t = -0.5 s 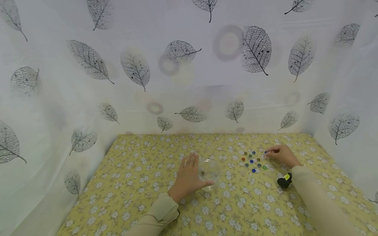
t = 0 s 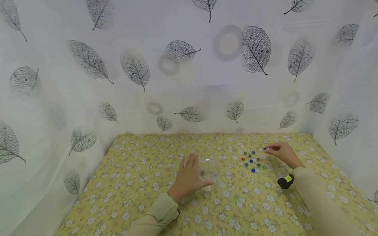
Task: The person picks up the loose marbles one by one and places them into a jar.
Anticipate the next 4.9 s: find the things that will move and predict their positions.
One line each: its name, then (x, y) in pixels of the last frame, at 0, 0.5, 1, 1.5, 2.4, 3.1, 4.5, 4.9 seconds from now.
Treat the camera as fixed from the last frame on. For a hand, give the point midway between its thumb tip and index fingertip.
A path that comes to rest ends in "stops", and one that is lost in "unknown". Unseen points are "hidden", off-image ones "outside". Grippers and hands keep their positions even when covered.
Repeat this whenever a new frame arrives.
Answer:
light blue glass marble: (265, 149) (259, 143) (248, 141) (240, 141) (225, 145) (219, 148) (206, 188) (206, 188)
right hand: (264, 150) (259, 145) (247, 142) (239, 143) (224, 147) (217, 150) (212, 152) (213, 152)

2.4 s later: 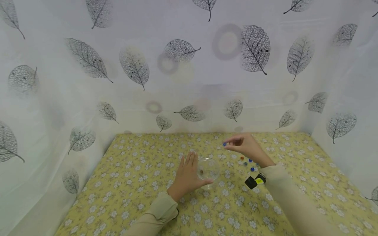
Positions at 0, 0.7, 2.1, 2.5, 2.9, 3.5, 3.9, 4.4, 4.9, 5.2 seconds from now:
light blue glass marble: (224, 144) (218, 147) (206, 187) stops
right hand: (223, 146) (217, 149) (212, 151) (213, 151) (218, 151) (230, 150) (240, 151) (252, 152) (259, 156) (261, 158)

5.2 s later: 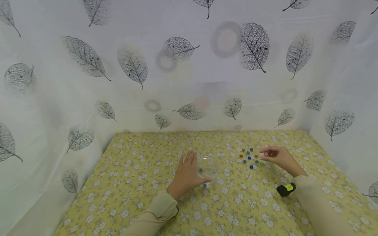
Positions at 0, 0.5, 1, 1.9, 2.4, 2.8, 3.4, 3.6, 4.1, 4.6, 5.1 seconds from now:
right hand: (260, 156) (262, 159) (263, 162) (262, 164) stops

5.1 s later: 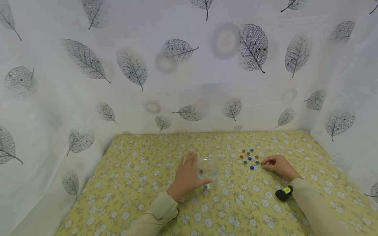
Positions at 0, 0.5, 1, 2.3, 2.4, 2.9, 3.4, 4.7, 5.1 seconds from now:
green glass marble: (262, 164) (262, 164) (267, 159) (258, 141) (257, 140) (251, 137) (245, 138) (229, 141) (224, 141)
right hand: (261, 167) (262, 166) (266, 161) (258, 143) (256, 142) (250, 138) (243, 140) (227, 143) (223, 144)

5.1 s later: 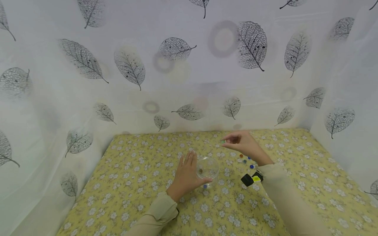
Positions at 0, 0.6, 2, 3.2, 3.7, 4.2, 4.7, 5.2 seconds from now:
right hand: (222, 144) (215, 145) (211, 149) (232, 145) (246, 146) (252, 148) (254, 151) (254, 154)

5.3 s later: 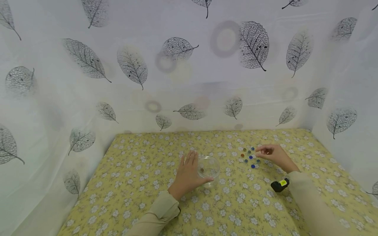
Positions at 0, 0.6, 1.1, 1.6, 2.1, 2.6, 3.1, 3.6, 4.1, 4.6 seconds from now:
right hand: (256, 154) (256, 156) (257, 159) (258, 161) (257, 162) (257, 162) (257, 164) (257, 164) (258, 163) (260, 158)

